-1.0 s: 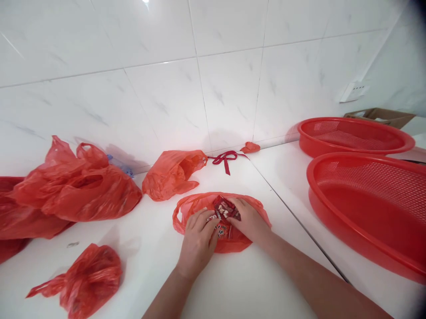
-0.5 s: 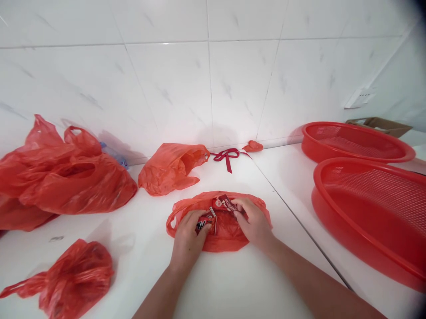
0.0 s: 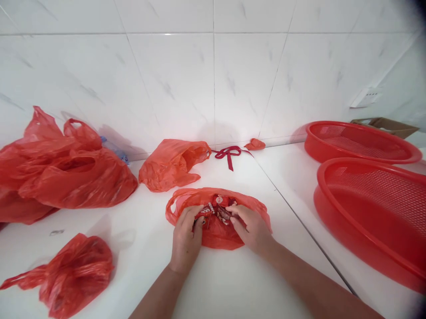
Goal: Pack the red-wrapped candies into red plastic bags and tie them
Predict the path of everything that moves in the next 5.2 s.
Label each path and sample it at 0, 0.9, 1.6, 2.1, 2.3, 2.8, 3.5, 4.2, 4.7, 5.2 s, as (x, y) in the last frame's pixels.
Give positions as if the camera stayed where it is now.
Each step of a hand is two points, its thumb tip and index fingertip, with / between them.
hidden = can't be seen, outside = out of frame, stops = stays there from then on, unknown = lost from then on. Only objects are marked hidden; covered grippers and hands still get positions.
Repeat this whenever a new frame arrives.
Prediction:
red plastic bag: (220, 219) (220, 219) (220, 219) (220, 219) (220, 219) (224, 227) (229, 220) stops
red candy packet with black character: (201, 220) (206, 223) (212, 226) (210, 225) (209, 226) (211, 228) hidden hidden hidden hidden
dark red candy packet: (225, 214) (225, 217) (227, 219) (225, 219) (223, 217) (231, 221) (233, 222) stops
red candy bar with white lettering: (210, 208) (212, 211) (213, 212) (213, 213) (213, 216) (213, 217) hidden hidden hidden hidden
left hand: (200, 217)/(204, 207) (209, 222)/(211, 209) (207, 220)/(209, 207) (215, 227)/(207, 203) (215, 229)/(209, 206) (216, 230)/(213, 210) (216, 230)/(221, 218) (211, 229)/(216, 214) (211, 228)/(216, 212) (209, 225)/(216, 209)
right hand: (235, 217)/(226, 212) (245, 208)/(236, 199) (230, 225)/(224, 214) (228, 210)/(223, 202) (226, 214)/(218, 200) (230, 215)/(227, 207) (210, 251)/(203, 243) (208, 250)/(200, 239) (207, 254)/(198, 242) (207, 255)/(197, 243)

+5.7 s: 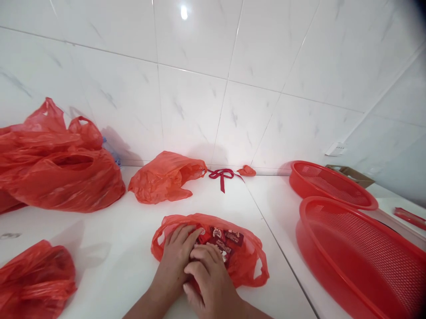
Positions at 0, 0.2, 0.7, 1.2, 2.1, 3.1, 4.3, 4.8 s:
red plastic bag: (214, 244) (214, 243) (215, 246) (217, 248) (214, 253) stops
red candy packet with black character: hidden hidden hidden hidden (199, 257) (198, 257) (197, 253) (183, 244)
left hand: (196, 250)/(204, 231) (196, 247)/(203, 230) (197, 248)/(202, 231) (199, 254)/(203, 229) (205, 260)/(204, 231) (205, 261)/(203, 229) (202, 257)/(200, 227) (187, 236)/(188, 224)
right hand: (191, 282)/(184, 272) (191, 282)/(182, 257) (194, 282)/(184, 255) (195, 280)/(188, 280) (223, 232)/(218, 234) (228, 228)/(223, 226) (214, 246)/(214, 245) (226, 254)/(216, 242)

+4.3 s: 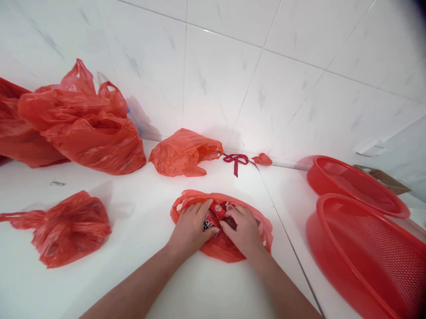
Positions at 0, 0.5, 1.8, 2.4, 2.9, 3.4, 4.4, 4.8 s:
red candy packet with black character: (208, 224) (197, 214) (223, 238) stops
dark red candy packet: (228, 224) hidden hidden hidden hidden hidden (234, 234) (234, 234)
dark red candy packet: (230, 207) (230, 209) (238, 212) (233, 212) stops
left hand: (213, 228)/(213, 202) (201, 208)/(203, 198) (205, 229)/(207, 214) (202, 227)/(211, 214) (197, 224)/(202, 216) (190, 220)/(192, 211) (193, 212)/(189, 194) (191, 212)/(183, 194)
right hand: (225, 221)/(225, 220) (235, 230)/(226, 218) (226, 232)/(227, 228) (241, 221)/(237, 225) (240, 225)/(234, 223) (226, 229)/(232, 220) (259, 215)/(252, 209) (274, 243)/(284, 224)

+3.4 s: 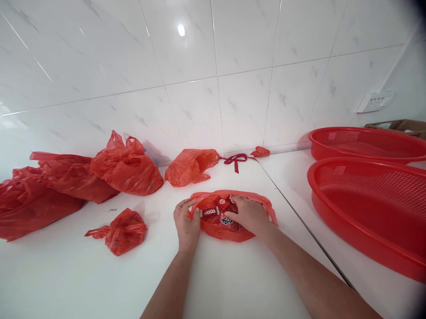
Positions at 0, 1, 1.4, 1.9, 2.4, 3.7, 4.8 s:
red plastic bag: (230, 215) (229, 214) (230, 214) (228, 213) (220, 203) (223, 198) (230, 207)
left hand: (196, 209)/(196, 202) (197, 203)/(191, 190) (198, 205)/(191, 194) (188, 200)/(185, 192) (154, 162)/(149, 153) (197, 187)/(198, 186) (206, 196)/(207, 194)
right hand: (227, 212)/(233, 205) (245, 191)/(240, 188) (265, 211)/(273, 195) (265, 217)/(268, 222) (285, 163)/(285, 164) (244, 186)/(242, 183) (256, 185)/(251, 183)

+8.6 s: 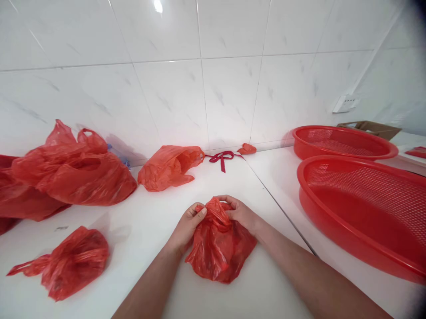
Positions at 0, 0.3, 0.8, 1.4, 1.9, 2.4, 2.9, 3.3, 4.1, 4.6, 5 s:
red plastic bag: (220, 245) (218, 247) (221, 247) (226, 245) (249, 229) (256, 234) (247, 233) (147, 222) (124, 246) (106, 241) (103, 241)
left hand: (206, 208)/(204, 214) (209, 213)/(205, 218) (219, 223)/(215, 223) (217, 220)/(215, 221) (230, 241)/(242, 252) (262, 279)/(249, 231) (234, 241)/(238, 228) (137, 241)/(138, 222) (129, 245)/(119, 227) (104, 239)/(102, 227) (107, 234)/(101, 215)
right hand: (220, 216)/(215, 200) (222, 215)/(217, 214) (227, 212)/(219, 209) (234, 203)/(234, 197) (258, 187)/(253, 183) (249, 188)/(247, 187) (228, 206)/(227, 200) (230, 203)/(228, 200) (229, 206)/(228, 203) (229, 205)/(224, 201) (220, 206)/(221, 193)

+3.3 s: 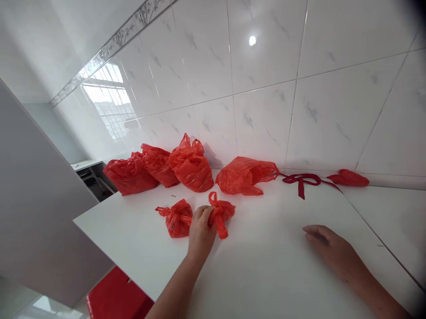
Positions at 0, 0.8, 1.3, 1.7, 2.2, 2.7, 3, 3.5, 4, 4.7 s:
red plastic bag: (218, 214) (199, 223) (190, 214) stops
dark red ribbon: (302, 180) (302, 180) (302, 180) (302, 180) (302, 180) (302, 180) (302, 180) (300, 178) (311, 174) (301, 176)
left hand: (216, 223)/(219, 210) (207, 224)/(202, 208) (194, 212)/(193, 203) (200, 208)/(200, 195) (269, 239)/(264, 217) (266, 237)/(264, 219) (267, 242)/(271, 225) (275, 253)/(281, 237) (274, 257)/(280, 238) (276, 254)/(281, 238)
right hand: (308, 235)/(305, 231) (306, 238)/(304, 234) (306, 237)/(299, 230) (293, 233)/(295, 219) (294, 233)/(296, 219) (302, 201)/(319, 196) (305, 189)/(321, 185) (300, 182)/(303, 179) (319, 174)/(315, 176) (292, 178)/(306, 172)

